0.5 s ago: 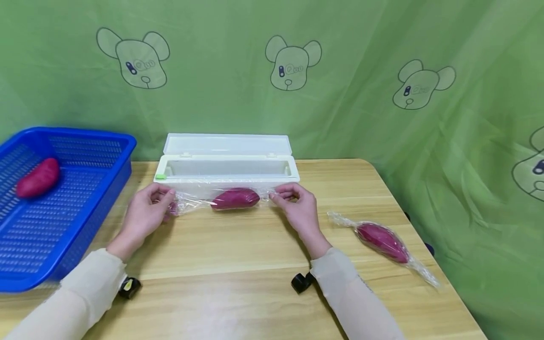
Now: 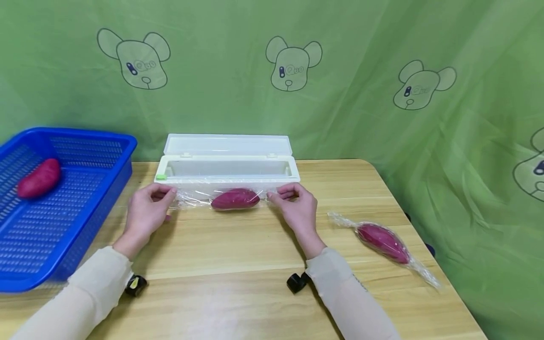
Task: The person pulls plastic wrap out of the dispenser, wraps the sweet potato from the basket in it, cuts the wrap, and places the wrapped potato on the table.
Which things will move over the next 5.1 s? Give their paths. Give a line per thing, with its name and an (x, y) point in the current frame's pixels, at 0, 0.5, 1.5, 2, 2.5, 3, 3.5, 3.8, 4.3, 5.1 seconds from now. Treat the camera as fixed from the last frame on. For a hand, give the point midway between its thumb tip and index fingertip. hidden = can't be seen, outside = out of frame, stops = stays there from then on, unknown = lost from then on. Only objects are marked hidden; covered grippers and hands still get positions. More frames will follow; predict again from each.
clear plastic wrap sheet: (226, 197) (227, 197) (226, 198) (229, 197) (229, 199) (182, 205) stops
green slide cutter: (161, 177) (161, 177) (161, 177) (161, 177) (161, 177) (161, 177) hidden hidden hidden (296, 174)
left hand: (191, 190) (190, 191) (182, 175) (187, 178) (187, 182) (186, 176) (186, 178) (186, 178) (187, 179) (192, 180)
right hand: (287, 193) (290, 192) (291, 194) (291, 194) (292, 194) (236, 177) (175, 178) (182, 178) (241, 177) (309, 173)

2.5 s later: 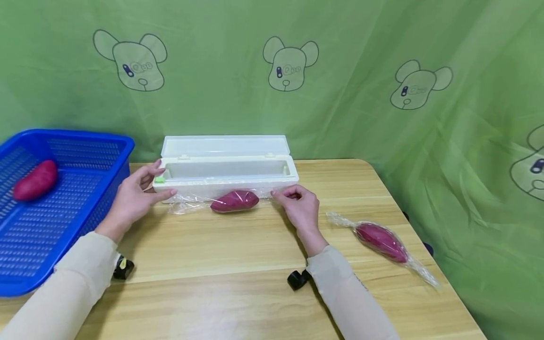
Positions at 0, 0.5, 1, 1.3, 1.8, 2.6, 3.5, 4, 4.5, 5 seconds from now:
purple sweet potato: (235, 201) (235, 201) (235, 201) (235, 201) (235, 201) (235, 201) (235, 201) (240, 209) (240, 213) (239, 214)
clear plastic wrap sheet: (225, 199) (177, 207) (177, 207) (177, 207) (177, 207) (177, 207) (236, 208) (245, 217) (251, 224) (245, 224)
green slide cutter: (159, 179) (159, 179) hidden hidden hidden (294, 174) stops
left hand: (185, 183) (184, 177) (184, 179) (184, 179) (185, 180) (190, 181) (182, 193) (222, 201) (224, 222) (232, 212)
right hand: (290, 194) (233, 178) (173, 179) (180, 179) (239, 178) (307, 173) (302, 188) (303, 206) (292, 218) (277, 215)

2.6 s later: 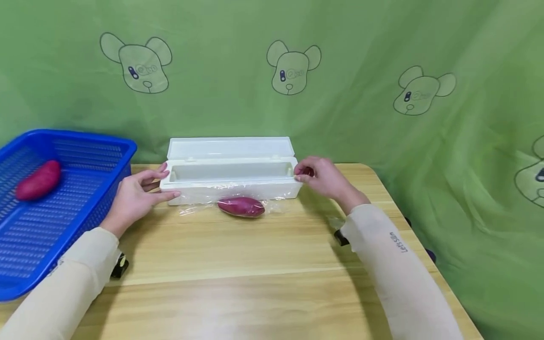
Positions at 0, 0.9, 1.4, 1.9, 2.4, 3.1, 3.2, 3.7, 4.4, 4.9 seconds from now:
clear plastic wrap sheet: (233, 203) (233, 203) (239, 211) (242, 217) (240, 218) (238, 216) stops
left hand: (191, 183) (183, 194) (223, 203) (225, 224) (233, 215) (228, 212) (226, 214) (230, 220) stops
right hand: (309, 177) (305, 191) (305, 210) (294, 222) (279, 219) (278, 212) (278, 213) (273, 214) (273, 219) (277, 220)

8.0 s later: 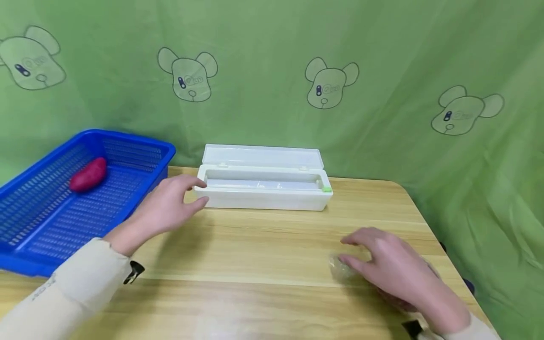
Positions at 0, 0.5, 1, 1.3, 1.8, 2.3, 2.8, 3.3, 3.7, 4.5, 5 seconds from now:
clear plastic wrap sheet: hidden hidden (264, 186) (263, 186) (263, 185) (263, 182) (263, 181) (262, 178) (264, 177) (264, 172) (265, 165)
left hand: (226, 192) (237, 178) (244, 183) (245, 181) (246, 181) (248, 182) (244, 181) (242, 172) (243, 172) (232, 161) (231, 151)
right hand: (355, 247) (321, 183) (312, 188) (310, 186) (312, 185) (309, 176) (308, 175) (311, 178) (317, 183) (325, 170) (330, 161)

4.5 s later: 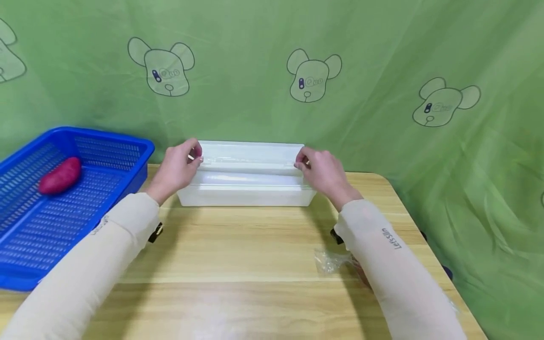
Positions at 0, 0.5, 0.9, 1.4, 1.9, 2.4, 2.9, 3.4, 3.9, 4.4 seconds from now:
clear plastic wrap sheet: (248, 168) (249, 162) (249, 158) (250, 155) (249, 153) (248, 157) (247, 159) (248, 165) (248, 171) (245, 164)
left hand: (215, 158) (213, 148) (213, 140) (212, 133) (213, 129) (212, 136) (212, 137) (214, 156) (218, 161) (214, 146)
right hand: (310, 165) (314, 155) (318, 151) (322, 146) (322, 144) (318, 147) (315, 153) (320, 160) (318, 177) (315, 173)

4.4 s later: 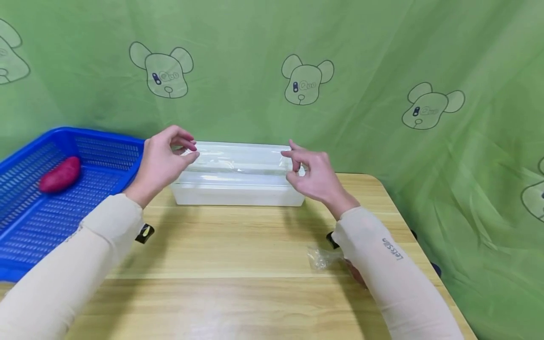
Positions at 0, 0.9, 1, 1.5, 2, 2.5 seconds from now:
left hand: (211, 146) (206, 136) stops

